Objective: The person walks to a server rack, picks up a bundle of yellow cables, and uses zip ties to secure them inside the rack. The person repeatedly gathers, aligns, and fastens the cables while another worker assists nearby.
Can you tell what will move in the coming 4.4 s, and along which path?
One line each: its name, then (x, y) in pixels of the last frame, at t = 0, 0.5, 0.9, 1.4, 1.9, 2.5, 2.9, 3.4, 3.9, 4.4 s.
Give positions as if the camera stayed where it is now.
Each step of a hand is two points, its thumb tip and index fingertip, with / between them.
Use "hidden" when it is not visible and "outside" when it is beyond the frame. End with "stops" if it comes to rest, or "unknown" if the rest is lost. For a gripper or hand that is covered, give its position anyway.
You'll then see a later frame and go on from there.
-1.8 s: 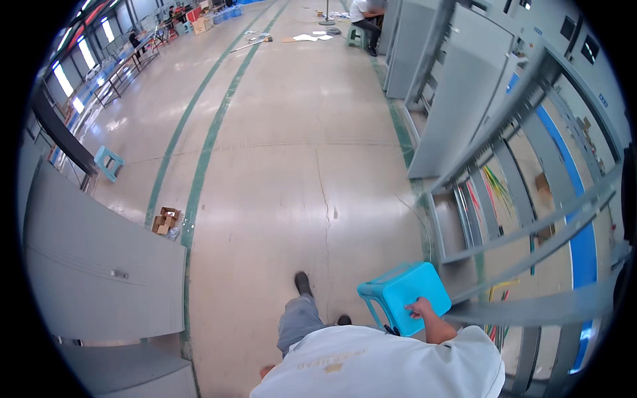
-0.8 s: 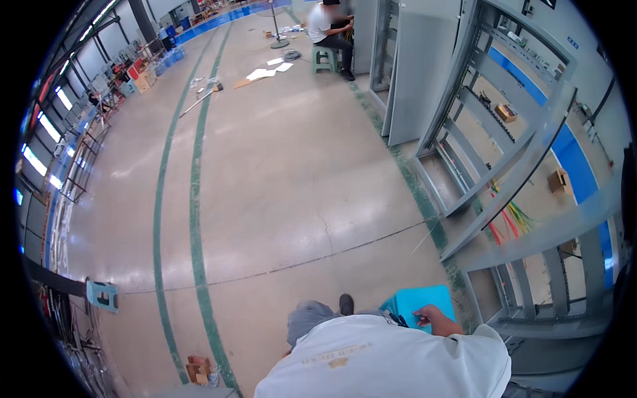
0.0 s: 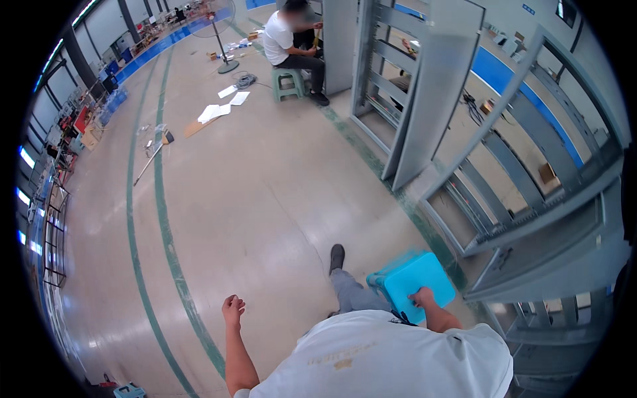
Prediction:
turquoise plastic stool: (416, 285) (383, 223) (367, 192) (352, 175) (340, 161) (350, 155) stops
left hand: (237, 300)/(238, 299) (255, 272)/(259, 276) (239, 203)/(240, 206) (208, 151)/(208, 156) (219, 124)/(218, 129) (243, 59)/(250, 72) (254, 37)/(266, 45) (264, 30)/(275, 36) (285, 29)/(294, 37) (317, 32)/(324, 40)
right hand: (408, 297)/(415, 300) (369, 207)/(377, 212) (347, 169)/(356, 172) (330, 141)/(340, 143) (326, 122)/(335, 124) (287, 80)/(295, 82) (256, 46)/(259, 45) (267, 40)/(269, 39) (285, 40)/(287, 39) (311, 39)/(315, 40)

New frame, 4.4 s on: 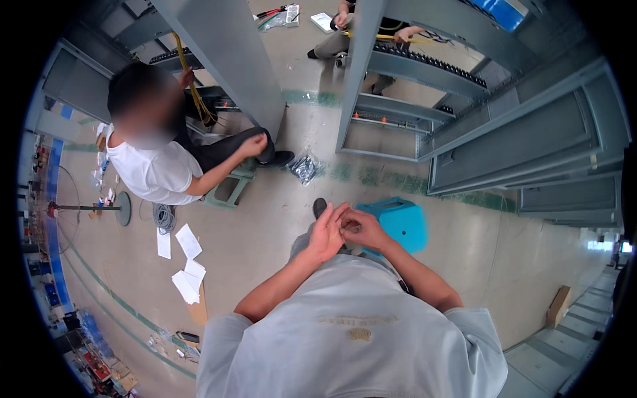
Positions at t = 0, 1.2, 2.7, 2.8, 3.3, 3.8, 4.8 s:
left hand: (328, 205)/(350, 206) (279, 234)/(281, 239) (283, 228)/(286, 226) (282, 230)/(285, 228) (252, 182)/(252, 186) (220, 94)/(218, 100) (198, 73)/(196, 75)
right hand: (342, 233)/(343, 225) (339, 121)/(344, 110) (332, 114)/(344, 100) (332, 112)/(343, 99) (333, 111)/(341, 113) (329, 84)/(333, 90) (322, 28)/(326, 31)

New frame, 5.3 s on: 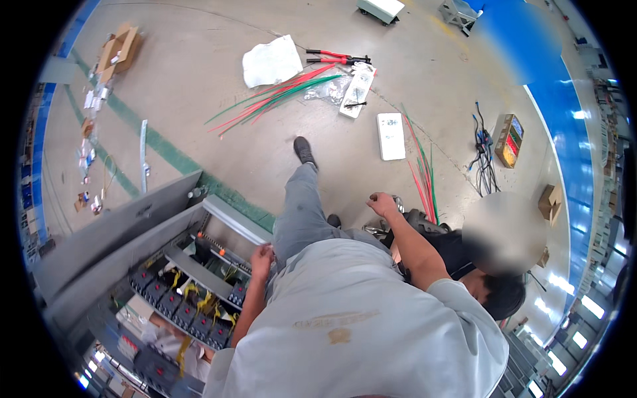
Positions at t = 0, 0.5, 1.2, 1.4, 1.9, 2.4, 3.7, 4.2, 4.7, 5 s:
bunch of black zip ties: (355, 104) (355, 104) (361, 115) (302, 112) (277, 215) (316, 313) (324, 363) (322, 379) (315, 373) (309, 375)
left hand: (271, 249)/(271, 245) (305, 177)/(293, 169) (312, 155)/(301, 152) (308, 142)/(304, 144) (289, 203)/(293, 196) (323, 307)/(323, 303) (330, 364)/(329, 361) (321, 380)/(322, 376) (316, 376)/(315, 373) (310, 382)/(309, 377)
right hand: (366, 202)/(370, 199) (365, 130)/(369, 127) (353, 126)/(357, 128) (325, 121)/(322, 122) (302, 167)/(290, 170) (321, 302)/(323, 292) (274, 313)/(272, 309) (268, 315)/(268, 311) (266, 331)/(266, 328) (270, 343)/(268, 340)

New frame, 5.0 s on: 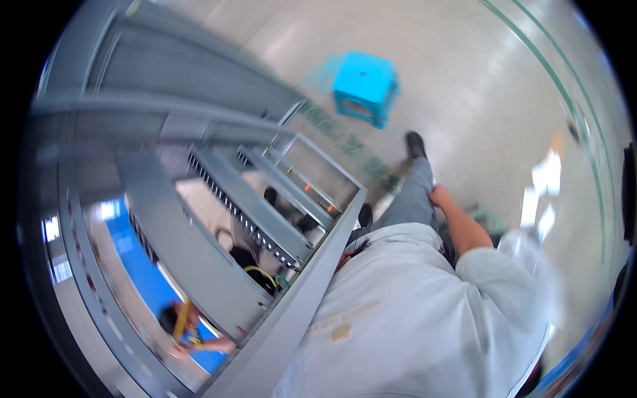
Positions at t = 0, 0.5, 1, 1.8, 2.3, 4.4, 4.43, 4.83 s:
bunch of black zip ties: (361, 237) (385, 201) (392, 252) hidden hidden (348, 166) (344, 166) (327, 163)
bundle of yellow cables: hidden hidden hidden hidden hidden (258, 193) (257, 192) (268, 180)
left hand: (355, 254)/(357, 252) (397, 209)/(403, 211) (385, 248)/(389, 245) (384, 290)/(368, 293) (350, 288)/(355, 294) (348, 164)/(349, 167) (345, 163)/(346, 167) (329, 161)/(327, 165)
right hand: (432, 196)/(433, 198) (444, 138)/(446, 140) (390, 96)/(398, 93) (199, 174)/(193, 176) (209, 180)/(207, 181) (273, 189)/(272, 191) stops

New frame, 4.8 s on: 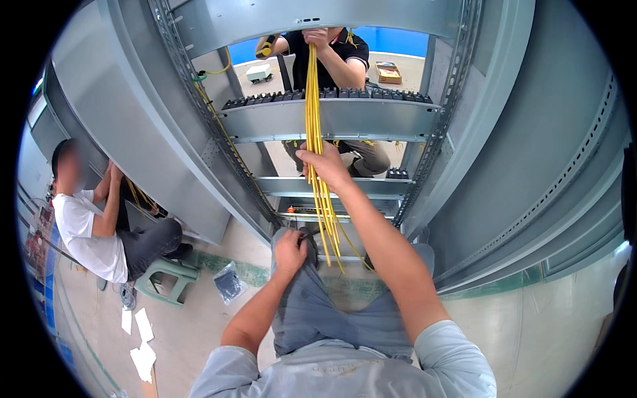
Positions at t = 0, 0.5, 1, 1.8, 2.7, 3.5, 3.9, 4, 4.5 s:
bunch of black zip ties: (304, 237) (274, 253) (267, 254) (280, 248) (280, 250) (277, 249) (276, 247) stops
bundle of yellow cables: (316, 151) (323, 155) (330, 153) (326, 155) (327, 153) (325, 153) (324, 151) (325, 152) (327, 159)
left hand: (304, 241)/(301, 235) (272, 257)/(270, 252) (265, 260)/(262, 254) (277, 253)/(277, 248) stops
right hand: (299, 152)/(304, 150) (305, 165)/(310, 164) (316, 186)/(318, 184) (317, 201)/(318, 203) (322, 195)/(317, 194) (317, 190)/(313, 192) (319, 190)/(320, 185) (321, 192)/(322, 186) (325, 193)/(329, 191)

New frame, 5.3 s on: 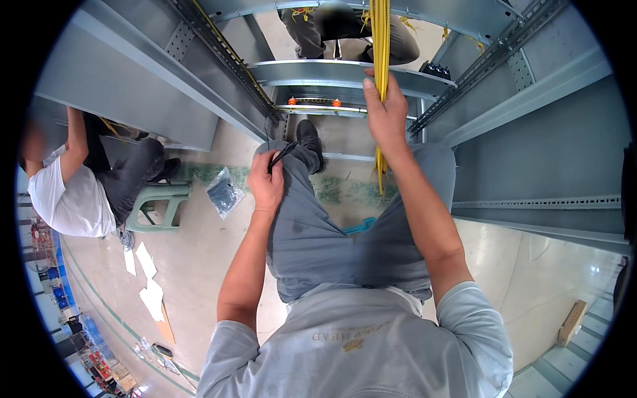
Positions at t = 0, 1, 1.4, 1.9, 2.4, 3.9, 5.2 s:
bundle of yellow cables: (381, 60) (366, 29) (366, 27) (363, 37) (366, 45) (374, 73) (363, 15)
right hand: (369, 83)/(370, 74) (357, 93)/(357, 94) (356, 95)/(356, 95) (353, 103)/(352, 104) (357, 100)/(355, 100) (373, 100)/(353, 110) (355, 77)/(358, 86)

